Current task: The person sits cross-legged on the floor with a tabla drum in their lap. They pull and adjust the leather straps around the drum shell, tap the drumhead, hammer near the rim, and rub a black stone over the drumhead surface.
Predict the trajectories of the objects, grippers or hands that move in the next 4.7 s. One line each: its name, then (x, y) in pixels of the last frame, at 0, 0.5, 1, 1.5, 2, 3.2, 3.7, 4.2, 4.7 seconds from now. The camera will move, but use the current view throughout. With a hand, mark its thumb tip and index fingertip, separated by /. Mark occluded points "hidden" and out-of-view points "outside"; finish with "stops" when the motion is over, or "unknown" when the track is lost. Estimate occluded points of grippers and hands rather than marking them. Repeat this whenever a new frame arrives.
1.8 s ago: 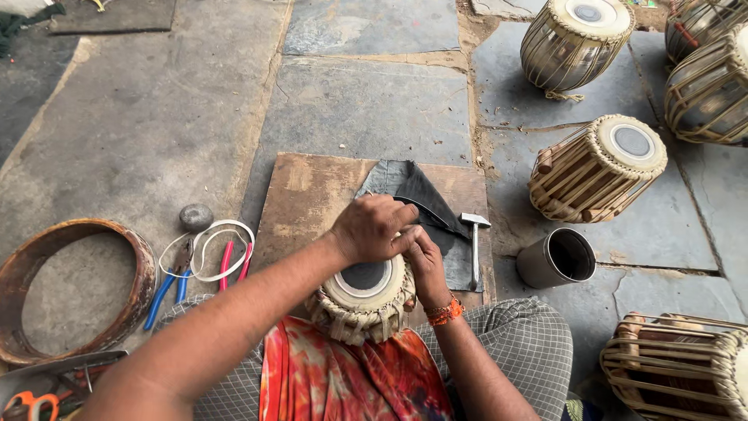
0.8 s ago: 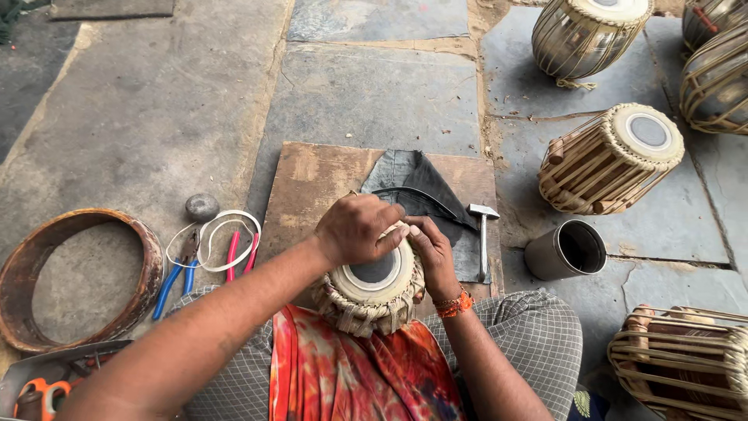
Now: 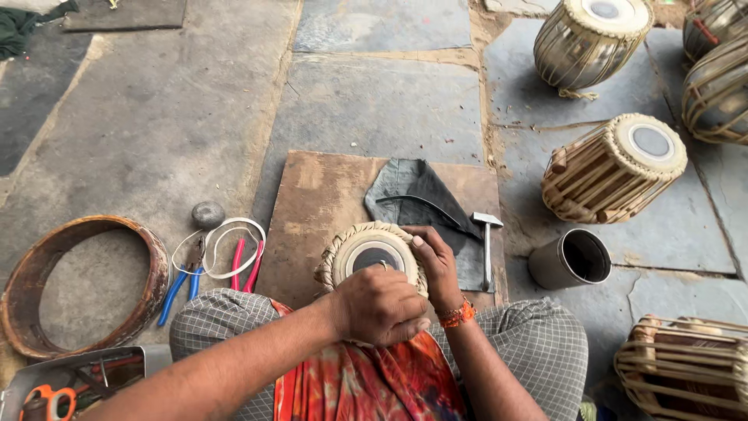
small tabla drum with braided rim: (372, 269) (374, 292) (369, 267) (374, 291) (356, 284) (364, 273) (351, 297) (366, 279) (354, 297)
left hand: (401, 266)/(393, 253) (401, 256)/(393, 246) (428, 269)/(420, 248) (431, 231)/(417, 209) (361, 216)/(381, 218) (353, 223)/(362, 228) (362, 226)/(373, 224) (358, 222)/(357, 233) (356, 221)/(354, 229)
right hand: (417, 241)/(403, 233) (416, 241)/(402, 233) (412, 254)/(402, 236) (408, 248)/(411, 231) (374, 260)/(385, 255) (309, 291)/(327, 285) (331, 258)/(346, 254) (333, 302)/(347, 293) (339, 283)/(365, 278)

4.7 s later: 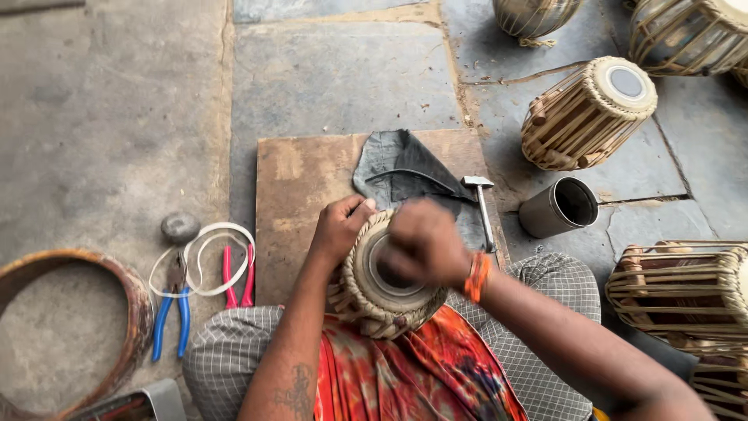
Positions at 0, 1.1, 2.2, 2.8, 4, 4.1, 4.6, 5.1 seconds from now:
small tabla drum with braided rim: (386, 281) (400, 260) (394, 286) (405, 255) (405, 259) (408, 255) (399, 289) (406, 270)
left hand: (373, 200)/(369, 209) (370, 197)/(367, 212) (373, 194)/(369, 213) (372, 197)/(368, 218) (388, 201)/(399, 206) stops
right hand: (381, 271)/(408, 259) (350, 303)/(364, 287) (359, 262)/(373, 253) (354, 319)/(364, 305) (393, 267)/(396, 250) (399, 263)/(408, 246) (393, 288)/(401, 266) (388, 287)/(391, 271)

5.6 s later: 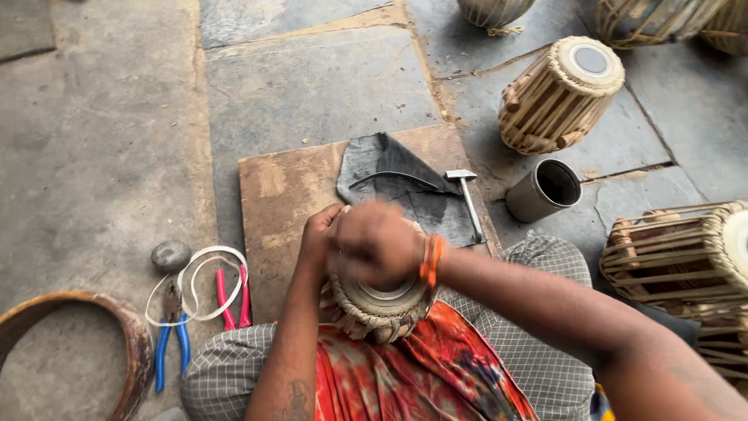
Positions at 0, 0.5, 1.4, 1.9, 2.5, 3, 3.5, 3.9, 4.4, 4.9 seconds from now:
small tabla drum with braided rim: (379, 295) (391, 268) (388, 258) (381, 287) (391, 255) (385, 289) (390, 259) (381, 283) (387, 274) (385, 279)
right hand: (334, 273)/(355, 256) (338, 297)/(343, 279) (332, 323)/(344, 301) (339, 262)/(352, 253) (351, 295)/(365, 278) (343, 263)/(348, 247) (365, 297)/(378, 280) (367, 288)/(374, 277) (364, 297)/(372, 282) (376, 279)/(383, 268)

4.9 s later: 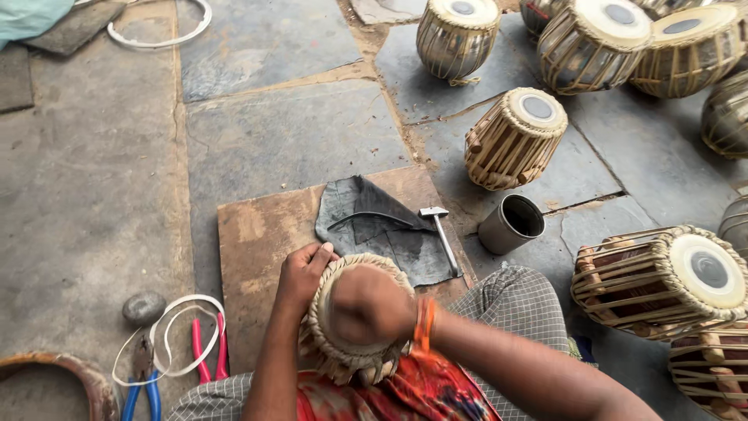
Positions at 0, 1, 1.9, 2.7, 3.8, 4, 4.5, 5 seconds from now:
small tabla drum with braided rim: (356, 319) (358, 320) (365, 301) (360, 330) (361, 329) (367, 302) (360, 330) (364, 301)
right hand: (343, 320)/(350, 308) (339, 330)/(354, 312) (336, 348)/(344, 333) (332, 310)/(343, 295) (307, 322)/(315, 305) (318, 353)/(327, 333) (309, 300)/(325, 287) (326, 352)/(336, 334)

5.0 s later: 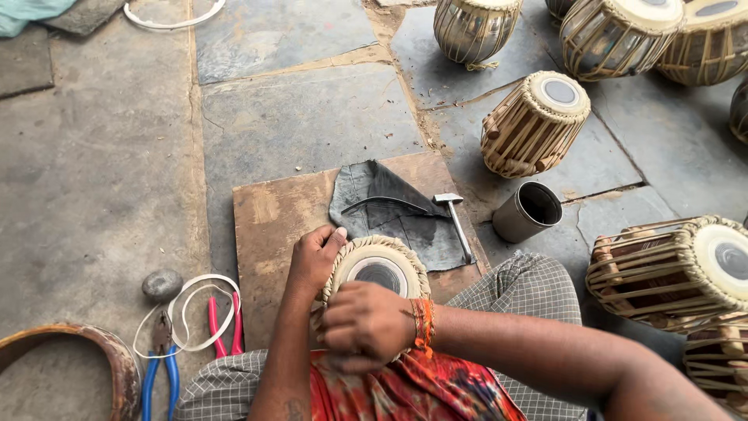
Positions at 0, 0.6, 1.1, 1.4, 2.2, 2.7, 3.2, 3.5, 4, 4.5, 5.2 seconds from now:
small tabla drum with braided rim: (375, 283) (376, 284) (371, 294) (377, 282) (369, 307) (369, 301) (380, 277) (378, 278) (370, 305) (371, 295) (374, 283)
right hand: (338, 329)/(348, 311) (338, 313)/(343, 297) (338, 312)/(344, 301) (343, 344)/(355, 323) (344, 289)/(356, 275) (338, 305)/(341, 290) (338, 317)/(353, 303) (341, 322)/(358, 307) (343, 273)/(358, 264) (341, 294)/(350, 282) (357, 304)/(364, 290)

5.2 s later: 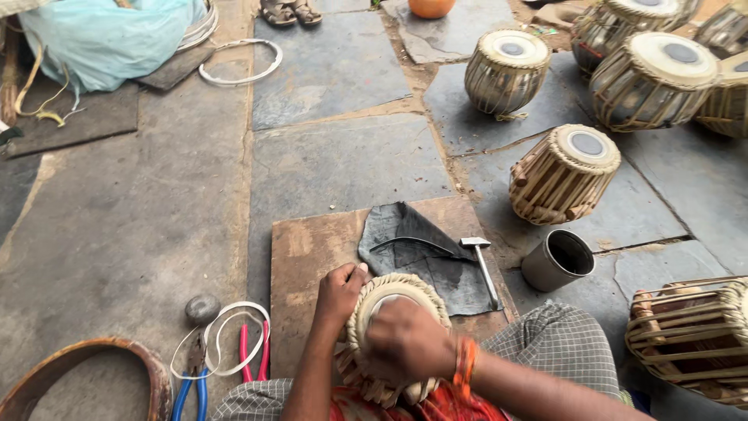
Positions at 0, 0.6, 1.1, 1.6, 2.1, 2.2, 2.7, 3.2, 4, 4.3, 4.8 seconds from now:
small tabla drum with braided rim: (394, 330) (406, 345) (425, 340) (419, 336) (409, 332) (421, 342) (414, 339) (461, 338) (417, 338) (414, 336) (407, 325)
black rubbing stone: hidden (396, 265) hidden hidden hidden hidden hidden (431, 301) hidden hidden hidden
left hand: (362, 265)/(361, 278) (384, 314)/(363, 280) (413, 285)/(413, 272) (440, 268)/(431, 261) (443, 287)/(440, 288) (435, 277)/(432, 280) (455, 290)/(438, 284) (442, 306)/(414, 257) (436, 280)/(430, 274) (434, 272)/(425, 268) (458, 299)/(443, 295)
right hand: (374, 351)/(381, 337) (375, 289)/(379, 266) (428, 294)/(419, 272) (432, 284)/(422, 267) (436, 287)/(421, 268) (434, 284)/(420, 269) (433, 285)/(420, 267) (535, 294)/(522, 253) (426, 281)/(418, 264) (428, 275)/(418, 260) (432, 279)/(417, 267)

